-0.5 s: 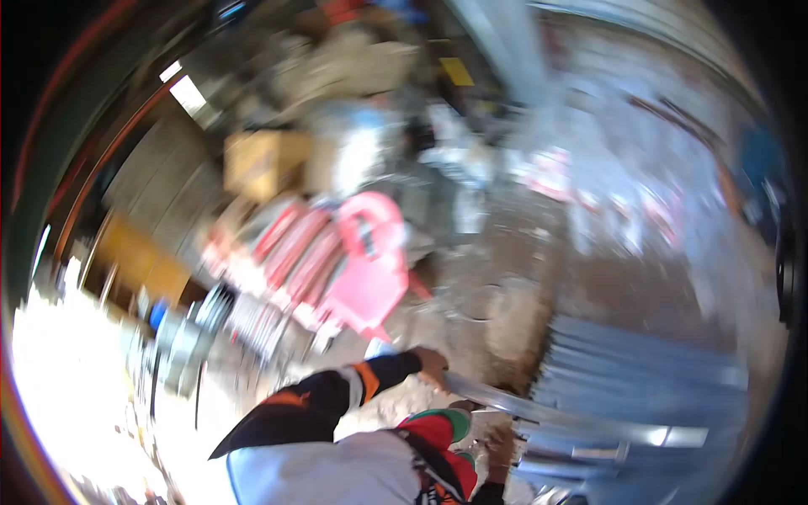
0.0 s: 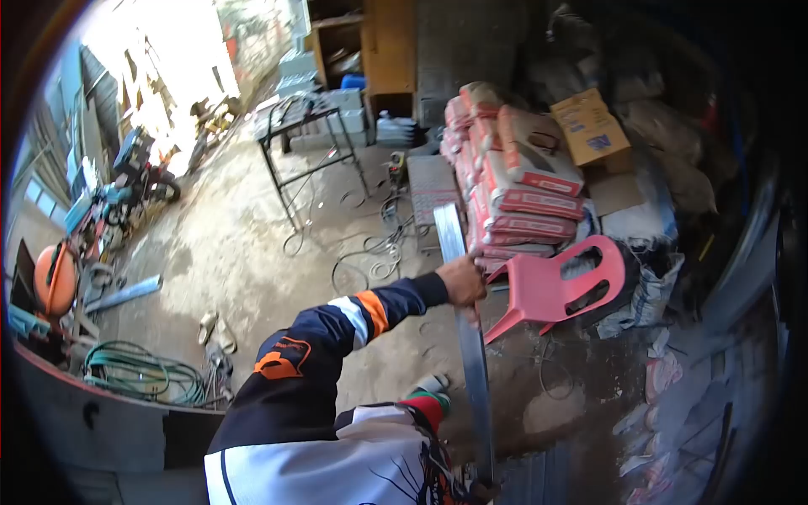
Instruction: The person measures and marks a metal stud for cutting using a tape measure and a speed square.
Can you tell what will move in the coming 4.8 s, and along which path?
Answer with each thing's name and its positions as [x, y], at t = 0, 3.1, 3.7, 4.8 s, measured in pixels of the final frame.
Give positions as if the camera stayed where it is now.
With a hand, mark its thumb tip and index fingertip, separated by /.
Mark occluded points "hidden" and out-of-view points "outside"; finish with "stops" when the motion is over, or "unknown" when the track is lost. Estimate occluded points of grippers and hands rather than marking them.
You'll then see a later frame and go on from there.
long silver metal stud: [472, 347] [255, 89] [267, 81] [269, 99]
left hand: [475, 322]/[470, 293] [269, 89]/[269, 93] [278, 83]/[279, 84] [269, 113]/[268, 109]
right hand: [494, 483]/[493, 475] [233, 156]/[239, 154] [255, 118]/[262, 115] [221, 246]/[223, 252]

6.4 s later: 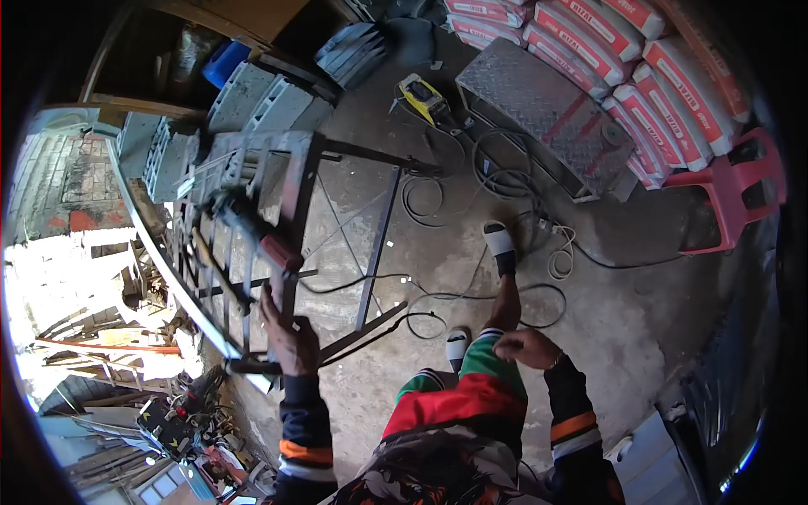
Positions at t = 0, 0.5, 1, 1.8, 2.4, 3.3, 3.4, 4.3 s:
left hand: [297, 322]/[269, 285] [313, 279]/[297, 284] [324, 263]/[308, 270] [317, 254]/[299, 258] [315, 253]/[295, 256] [314, 255]/[292, 257] [314, 256]/[292, 257] [292, 293]/[265, 291]
right hand: [499, 353]/[497, 352] [460, 125]/[460, 131] [444, 104]/[442, 109] [440, 110]/[437, 114] [442, 110]/[437, 114] [440, 106]/[438, 109] [441, 106]/[439, 108] [487, 204]/[487, 209]

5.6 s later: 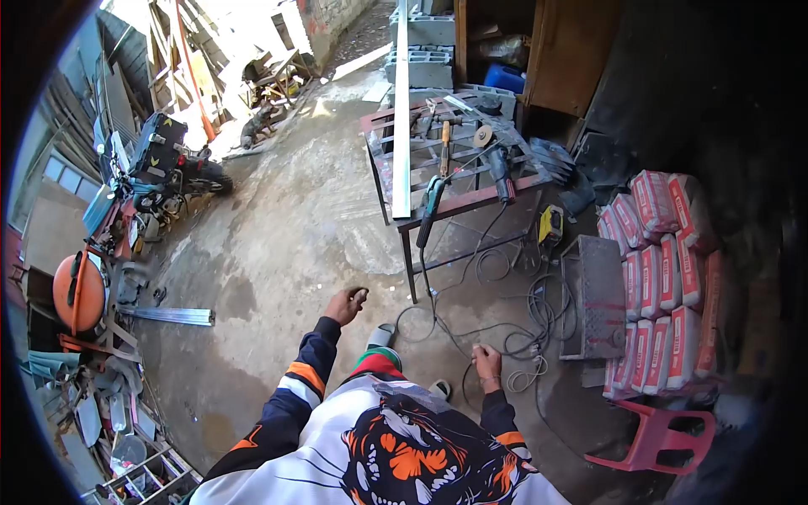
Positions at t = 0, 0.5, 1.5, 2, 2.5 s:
long silver metal stud: [401, 76] [406, 87] [422, 94] [420, 77] [420, 77]
teal welding electrode holder: [431, 205] [431, 205] [480, 194] [471, 164] hidden
left hand: [366, 292]/[366, 292] [399, 180]/[395, 177] [431, 179]/[424, 176] [407, 167]/[405, 161] [397, 162]/[402, 166]
right hand: [474, 347]/[472, 348] [421, 232]/[439, 223] [473, 213]/[489, 204] [444, 170]/[451, 167] [477, 98]/[498, 89]

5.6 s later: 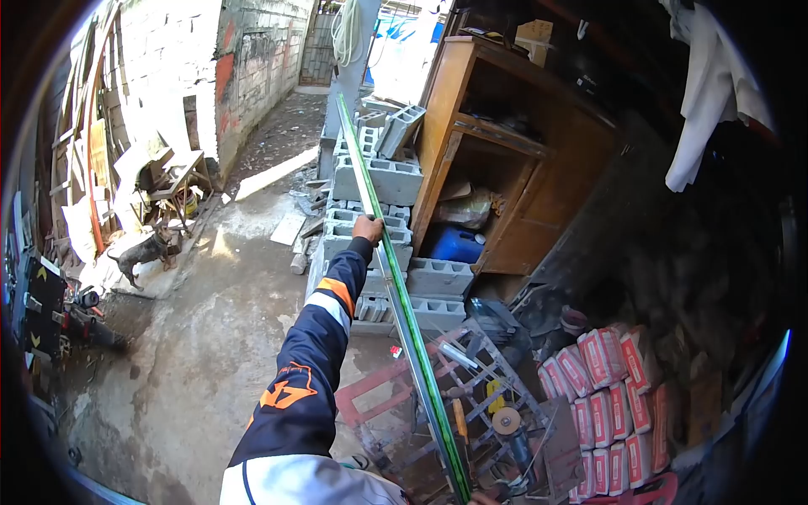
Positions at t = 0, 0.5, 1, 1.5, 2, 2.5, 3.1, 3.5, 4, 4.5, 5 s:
tape measure with green blade: hidden [458, 434] [454, 433] [465, 464] outside outside outside outside outside outside outside
slim silver marking tool: hidden hidden hidden hidden hidden hidden hidden hidden hidden [472, 355] [434, 473]

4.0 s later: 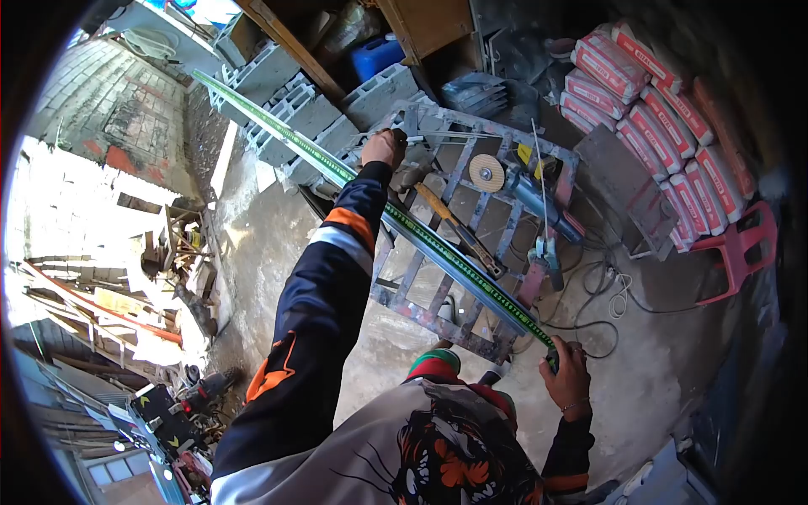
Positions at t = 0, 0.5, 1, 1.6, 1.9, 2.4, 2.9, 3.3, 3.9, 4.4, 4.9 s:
slim silver marking tool: hidden [418, 133] [386, 289] [432, 340] [432, 337] [481, 350] [506, 343] [511, 335] [511, 334] [514, 335] [460, 367]
left hand: [403, 138]/[399, 138] [414, 134]/[415, 127] [386, 287]/[387, 278] [421, 356]/[423, 341] [427, 355]/[428, 340] [473, 359]/[479, 345] [498, 353]/[502, 341] [502, 346]/[505, 334] [502, 346]/[504, 333] [503, 346]/[507, 335] [456, 365]/[454, 363]

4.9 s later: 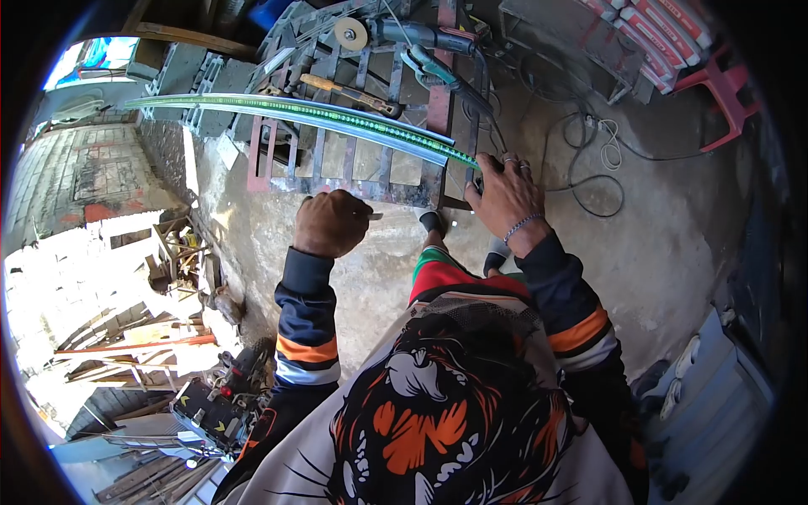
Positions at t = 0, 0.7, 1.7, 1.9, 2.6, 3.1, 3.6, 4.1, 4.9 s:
tape measure with green blade: [481, 178] [484, 178] [482, 178] [459, 210] [427, 247] [419, 223] [520, 257] [395, 184] [320, 13]
slim silver marking tool: [372, 217] [402, 211] [397, 171] hidden hidden hidden hidden hidden [236, 208]
left hand: [362, 215]/[366, 216] [391, 231]/[398, 213] [382, 201]/[392, 175] [309, 190]/[321, 175] [204, 154]/[210, 148] [191, 151]/[194, 146] [190, 169]/[194, 164] [241, 149]/[255, 141] [247, 228]/[246, 209]
right hand: [475, 187]/[484, 158] [477, 189]/[485, 158] [474, 189]/[484, 159] [446, 219]/[453, 196] [415, 261]/[425, 230] [402, 241]/[413, 216] [531, 270]/[526, 255] [394, 206]/[407, 180] [321, 25]/[316, 5]

